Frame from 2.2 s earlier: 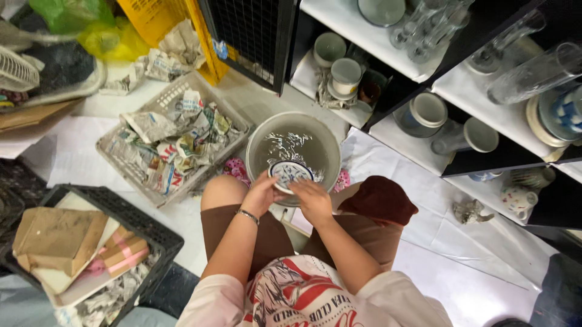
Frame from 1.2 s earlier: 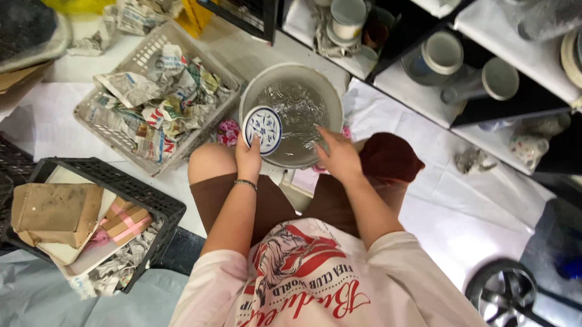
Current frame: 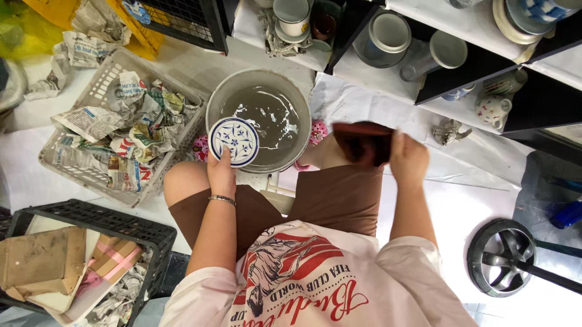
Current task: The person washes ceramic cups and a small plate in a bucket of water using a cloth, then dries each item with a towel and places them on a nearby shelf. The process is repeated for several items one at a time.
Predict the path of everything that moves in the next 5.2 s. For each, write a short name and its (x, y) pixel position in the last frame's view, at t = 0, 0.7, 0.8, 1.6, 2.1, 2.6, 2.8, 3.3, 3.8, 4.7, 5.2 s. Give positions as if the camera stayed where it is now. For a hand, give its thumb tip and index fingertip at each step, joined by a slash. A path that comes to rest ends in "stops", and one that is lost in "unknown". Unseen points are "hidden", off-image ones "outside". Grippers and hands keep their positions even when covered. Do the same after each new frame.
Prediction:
small blue-and-white floral plate: (234, 143) (276, 120) (290, 132) (274, 141) (260, 156) (275, 135) (289, 127) (272, 162) (277, 156) (306, 192) (300, 193)
dark red towel: (364, 144) (291, 154) (303, 160) (317, 160) (301, 137) (298, 154) (305, 151) (296, 166) (313, 159) (332, 217) (326, 220)
left hand: (226, 147)/(224, 138) (267, 149)/(259, 128) (279, 152)/(275, 131) (264, 155)/(258, 138) (269, 158)/(270, 145) (265, 148)/(260, 136) (261, 153)/(255, 139) (306, 188)/(300, 158) (242, 174)/(254, 140) (304, 202)/(314, 187) (347, 246)/(351, 237)
right hand: (396, 129)/(397, 136) (311, 171)/(322, 148) (306, 172)/(315, 149) (290, 180)/(284, 164) (284, 148)/(290, 137) (295, 147)/(288, 139) (313, 137)/(309, 126) (297, 170)/(308, 143) (305, 159)/(310, 140) (318, 193)/(313, 181) (327, 186)/(326, 180)

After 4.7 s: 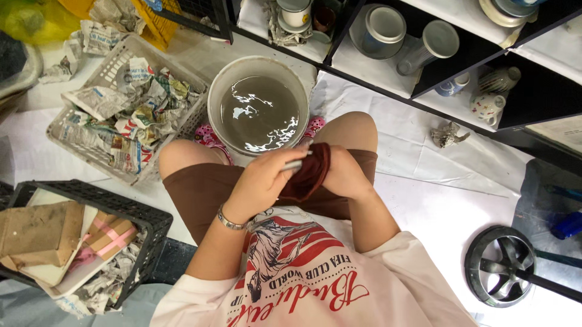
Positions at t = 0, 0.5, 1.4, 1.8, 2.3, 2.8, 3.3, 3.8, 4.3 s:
small blue-and-white floral plate: (294, 163) (289, 166) (281, 170) (295, 168) (327, 188) (291, 160) (294, 155) (277, 154) (271, 155)
dark red towel: (309, 173) (296, 170) (301, 155) (309, 170) (337, 146) (327, 154) (328, 148) (318, 148) (359, 138)
left hand: (289, 170)/(300, 155) (336, 227)/(340, 220) (260, 188)/(288, 163) (303, 182)/(293, 145) (337, 219)/(320, 161) (275, 162)/(279, 155) (278, 160)/(275, 145) (258, 154)/(259, 139) (247, 153)/(250, 139)
right hand: (306, 168)/(302, 156) (315, 163)/(315, 157) (296, 155)/(310, 131) (291, 153)/(298, 130) (300, 161)/(300, 150) (319, 141)/(317, 130) (322, 132)/(322, 115) (309, 151)/(319, 124) (343, 148)/(347, 128)

